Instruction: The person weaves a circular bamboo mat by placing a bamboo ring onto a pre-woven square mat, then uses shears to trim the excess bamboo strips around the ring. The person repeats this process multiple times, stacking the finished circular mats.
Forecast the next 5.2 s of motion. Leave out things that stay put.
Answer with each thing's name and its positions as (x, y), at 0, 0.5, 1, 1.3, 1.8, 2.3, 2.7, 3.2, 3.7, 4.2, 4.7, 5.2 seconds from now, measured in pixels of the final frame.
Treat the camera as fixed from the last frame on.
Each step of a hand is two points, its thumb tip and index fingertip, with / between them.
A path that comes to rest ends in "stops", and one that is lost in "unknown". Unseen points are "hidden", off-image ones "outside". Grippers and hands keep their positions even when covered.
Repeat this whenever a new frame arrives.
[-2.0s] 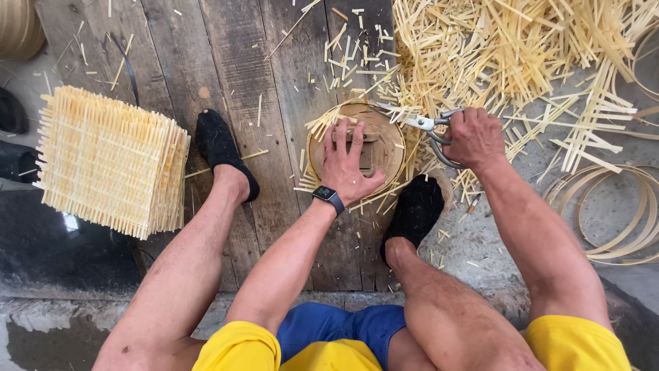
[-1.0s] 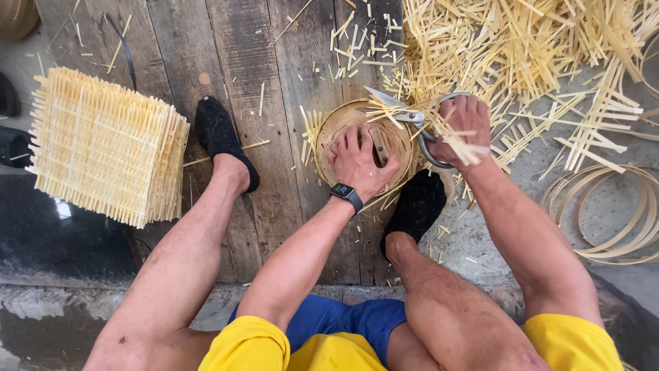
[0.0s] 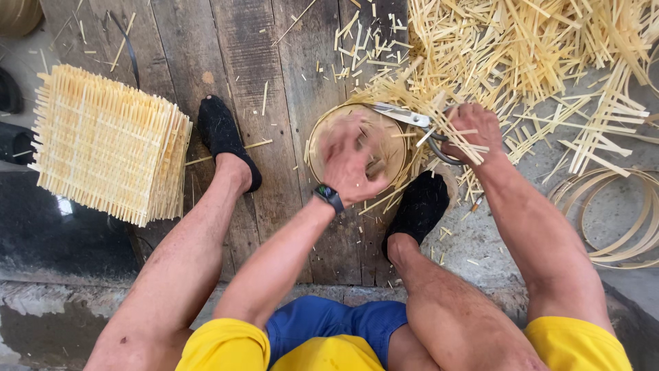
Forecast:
metal shears: (422, 122) (428, 122) (469, 104) (495, 96) stops
round wooden mold with handle: (359, 148) (357, 146) (360, 148) (360, 148) (370, 153) (367, 157) (363, 141) (355, 139) (377, 140) (435, 145) (386, 158) (350, 139)
round woven bamboo mat with rim: (358, 149) (356, 146) (358, 149) (361, 149) (369, 153) (367, 157) (363, 143) (355, 140) (363, 129) (340, 152) hidden hidden
left hand: (377, 175)/(379, 125) (374, 180)/(382, 124) (373, 171)/(382, 119) (359, 104)/(351, 97) (381, 108)/(377, 102) (328, 144)/(325, 141) (321, 157)/(327, 152) (327, 165)/(328, 161) (335, 143)/(332, 123) (300, 159)/(301, 165) (358, 138)/(363, 141) (177, 141)/(132, 109)
right hand: (449, 132)/(457, 123) (446, 131)/(461, 125) (468, 115)/(484, 117) (436, 134)/(447, 128) (402, 144)/(412, 141) (410, 149)/(413, 152) (404, 162)/(399, 159) (397, 159)/(396, 159) (370, 161)/(401, 121) (458, 162)/(455, 130) (420, 159)/(405, 147) (393, 157)/(386, 160)

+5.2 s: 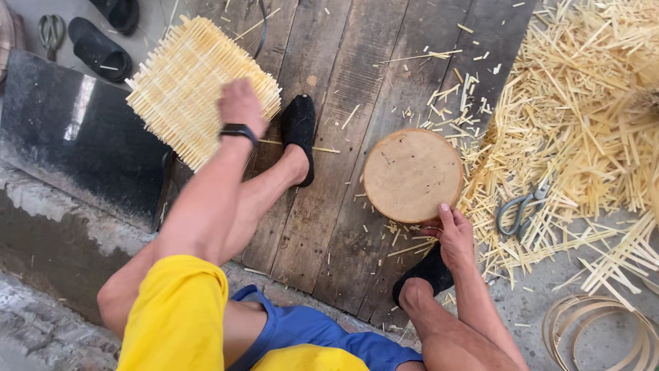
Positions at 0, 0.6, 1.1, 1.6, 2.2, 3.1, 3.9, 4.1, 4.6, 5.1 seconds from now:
woven bamboo mat: (201, 91) (330, 81) (413, 172) (395, 157) (400, 159) (421, 173) stops
thin bamboo ring: hidden hidden hidden hidden (635, 341) outside (475, 257) (469, 257) (460, 217) (448, 221)
bunch of bamboo rings: (599, 338) (599, 338) (599, 338) (599, 338) (627, 340) (608, 348) stops
left hand: (262, 115)/(243, 74) (339, 119)/(348, 111) (371, 164)/(353, 141) (357, 164)/(352, 155) (361, 165)/(346, 146) (363, 141)/(341, 112) (464, 191)/(450, 210) (454, 187)/(435, 204) (399, 165)/(410, 188) (410, 144)/(396, 166)
right hand: (442, 206)/(432, 207) (482, 195)/(462, 190) (454, 199)/(461, 192) (589, 283)/(626, 302) (587, 334)/(599, 331) outside (548, 227)/(528, 227) (540, 224)/(519, 235) (560, 233)/(521, 225) (541, 218)/(512, 241)

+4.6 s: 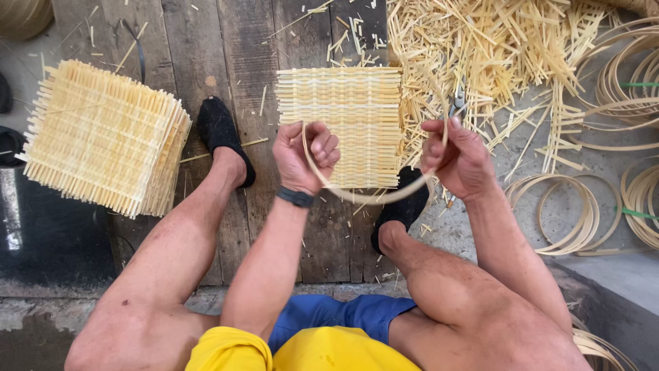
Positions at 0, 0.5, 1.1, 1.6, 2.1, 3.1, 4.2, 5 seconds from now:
woven bamboo mat: (339, 127) (339, 127) (339, 127) (339, 127) (339, 127) (343, 110) (335, 118) (338, 125)
thin bamboo ring: (375, 139) (369, 149) (340, 129) (338, 127) (339, 122) (341, 119) (335, 120) (338, 127)
left hand: (302, 115)/(320, 131) (306, 93)/(303, 119) (288, 122)/(285, 119) (293, 130)/(287, 125) (292, 126)/(287, 123) (333, 75)/(333, 68) (333, 67)/(317, 63) (336, 92)/(319, 70)
right hand: (457, 115)/(427, 124) (440, 111)/(428, 143) (387, 116)/(395, 112) (385, 120)/(392, 114) (383, 116)/(390, 110) (311, 177)/(311, 136) (339, 53)/(343, 74) (384, 50)/(395, 70)

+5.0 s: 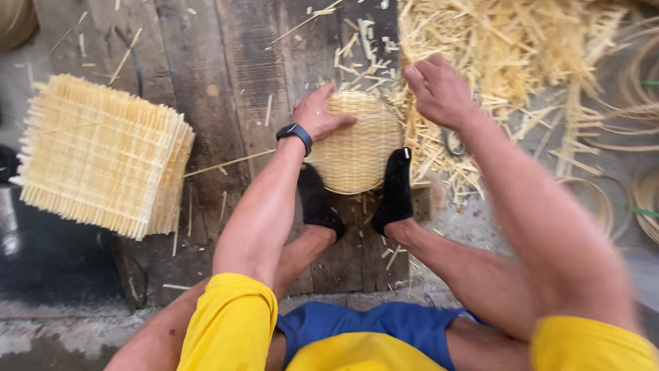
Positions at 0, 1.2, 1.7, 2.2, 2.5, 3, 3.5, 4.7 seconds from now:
metal shears: (455, 139) (468, 148) (430, 137) (418, 121) (426, 119) (424, 115) (423, 117) (414, 119)
round wooden mold with handle: hidden (350, 130) (358, 132) (374, 135) (375, 134) (381, 137) (380, 141) (374, 143)
woven bamboo mat: (352, 141) (354, 129) (360, 130) (377, 136) (378, 137) (382, 138) (379, 140) (373, 142)
left hand: (350, 108)/(332, 83) (369, 151)/(360, 123) (381, 154)/(338, 111) (380, 163)/(369, 104) (372, 166)/(377, 108) (393, 168)/(375, 109) (368, 174)/(387, 115) (387, 170)/(389, 132)
right hand: (404, 68)/(413, 85) (462, 171)/(462, 160) (428, 154)/(447, 137) (442, 130)/(459, 124) (441, 131)/(459, 120) (451, 128)/(463, 118) (447, 124)/(456, 119) (443, 123)/(453, 120)

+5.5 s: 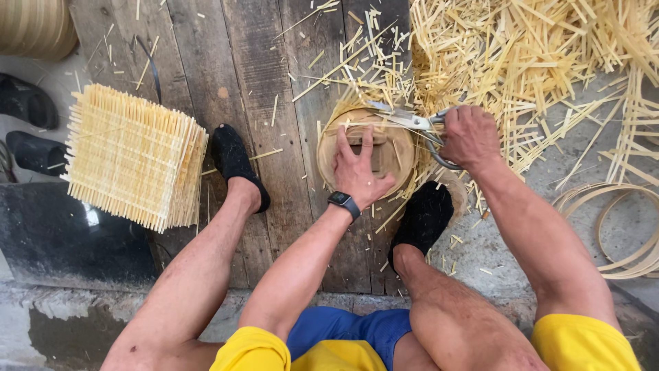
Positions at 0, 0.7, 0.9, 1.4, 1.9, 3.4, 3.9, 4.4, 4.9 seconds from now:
metal shears: (421, 124) (426, 124) (438, 127) (455, 128) (512, 110) stops
round wooden mold with handle: (367, 153) (367, 152) (365, 153) (366, 154) (381, 156) (363, 140) (376, 166) (382, 179) (411, 177)
woven bamboo mat: (367, 151) (367, 152) (365, 153) (366, 155) (381, 155) (364, 140) (383, 151) (337, 157) outside
left hand: (389, 174)/(370, 123) (398, 161)/(368, 128) (392, 173)/(375, 132) (383, 171)/(386, 133) (383, 126)/(377, 107) (345, 169)/(350, 169) (378, 175)/(369, 144) (301, 142)/(308, 140) (285, 107)/(287, 104)
right hand: (454, 135)/(464, 124) (443, 136)/(467, 117) (447, 136)/(466, 128) (466, 138)/(471, 139) (418, 149)/(424, 148) (398, 166)/(397, 171) (404, 161)/(390, 151) (432, 171)/(411, 157) (465, 183)/(444, 154)

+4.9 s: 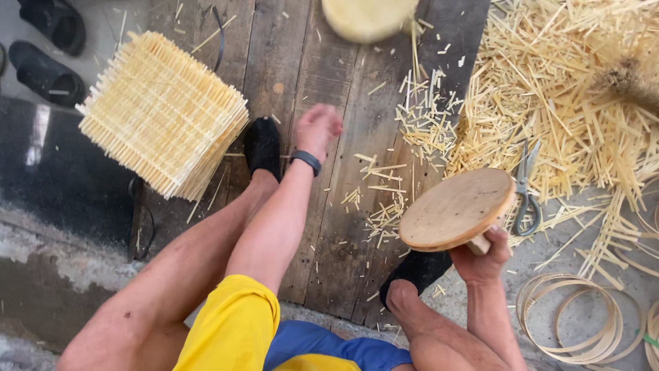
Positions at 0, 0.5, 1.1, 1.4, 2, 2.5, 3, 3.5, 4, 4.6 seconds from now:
round wooden mold with handle: (457, 209) (380, 181) (367, 187) (367, 187) hidden hidden hidden hidden hidden hidden
woven bamboo mat: (160, 113) (160, 113) (144, 89) (344, 118) (394, 168) (441, 164) stops
bunch of bamboo rings: (569, 318) (569, 318) (569, 318) (569, 318) (569, 318) (580, 305) outside (586, 204) (586, 206) (656, 268)
thin bamboo ring: hidden hidden hidden hidden hidden hidden hidden (577, 197) (574, 198) (585, 213)
left hand: (331, 111)/(333, 109) (352, 162)/(353, 159) (174, 93)/(176, 93) (342, 179)/(355, 168) (333, 166)/(327, 156) (315, 151)/(295, 137) (316, 123)/(303, 112) (562, 223)/(570, 204) (549, 226)/(554, 216) (533, 198)/(540, 183)
right hand: (490, 229)/(469, 200) (420, 197)/(408, 192) (425, 202)/(418, 203) (459, 186)/(433, 182) (414, 187)/(421, 181) (546, 279)/(555, 287) outside (543, 257)/(567, 260) (562, 263)/(574, 267) (633, 298)/(642, 294)

